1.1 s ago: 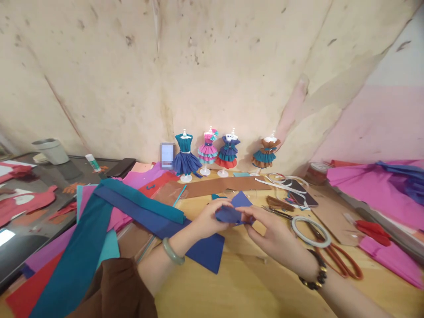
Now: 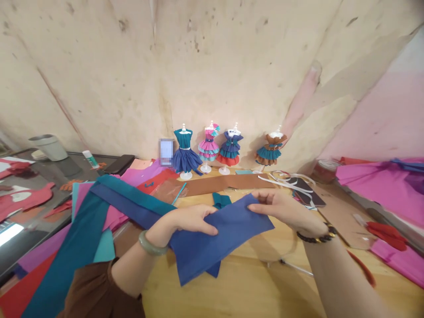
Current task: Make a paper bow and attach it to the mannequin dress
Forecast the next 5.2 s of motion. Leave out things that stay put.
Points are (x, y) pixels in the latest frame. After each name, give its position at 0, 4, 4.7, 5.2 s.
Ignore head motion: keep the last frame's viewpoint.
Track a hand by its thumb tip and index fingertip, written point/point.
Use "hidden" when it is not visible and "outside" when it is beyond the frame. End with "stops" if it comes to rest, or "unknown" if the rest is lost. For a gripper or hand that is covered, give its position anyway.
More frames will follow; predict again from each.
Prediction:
short dark blue paper piece: (222, 235) (261, 193) stops
narrow teal paper strip: (221, 201) (223, 209) (223, 212) (230, 209)
right hand: (247, 206)/(244, 205) (232, 201)/(224, 196) (225, 203)/(221, 204) (233, 193)/(225, 195)

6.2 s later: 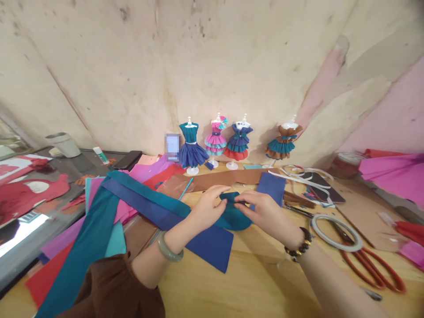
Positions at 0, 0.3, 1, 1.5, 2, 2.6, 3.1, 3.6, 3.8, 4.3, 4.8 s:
narrow teal paper strip: (233, 213) (233, 213) (232, 209) (224, 200) (234, 194) (223, 178) (214, 180) (212, 168) (231, 176) (240, 198) (239, 200)
left hand: (225, 200)/(233, 189) (231, 198)/(233, 187) (234, 201)/(233, 190) (209, 177)/(209, 177) (195, 172)/(197, 173) (186, 163)/(190, 163) (170, 158)/(175, 161) (182, 160)/(184, 159) (217, 186)/(218, 188) (242, 229)/(243, 240) (230, 213)/(231, 213)
right hand: (236, 204)/(231, 205) (237, 202)/(231, 200) (239, 205)/(228, 187) (235, 214)/(229, 188) (256, 202)/(244, 187) (283, 176)/(277, 171) (248, 189)/(258, 201) (256, 163)/(248, 160) (263, 170)/(255, 161) (249, 222)/(241, 209) (247, 229)/(241, 226)

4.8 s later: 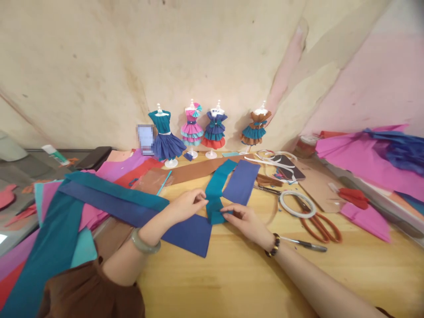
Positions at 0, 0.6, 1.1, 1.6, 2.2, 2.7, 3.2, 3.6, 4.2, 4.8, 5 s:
left hand: (208, 203)/(209, 202) (221, 210)/(220, 203) (217, 214)/(222, 207) (217, 214)/(222, 207) (216, 212)/(221, 204) (217, 212)/(222, 208) stops
right hand: (224, 215)/(219, 213) (222, 215)/(218, 218) (224, 216)/(217, 209) (224, 215)/(217, 209) (226, 213)/(220, 206) (227, 208)/(226, 209) (229, 208)/(228, 209) stops

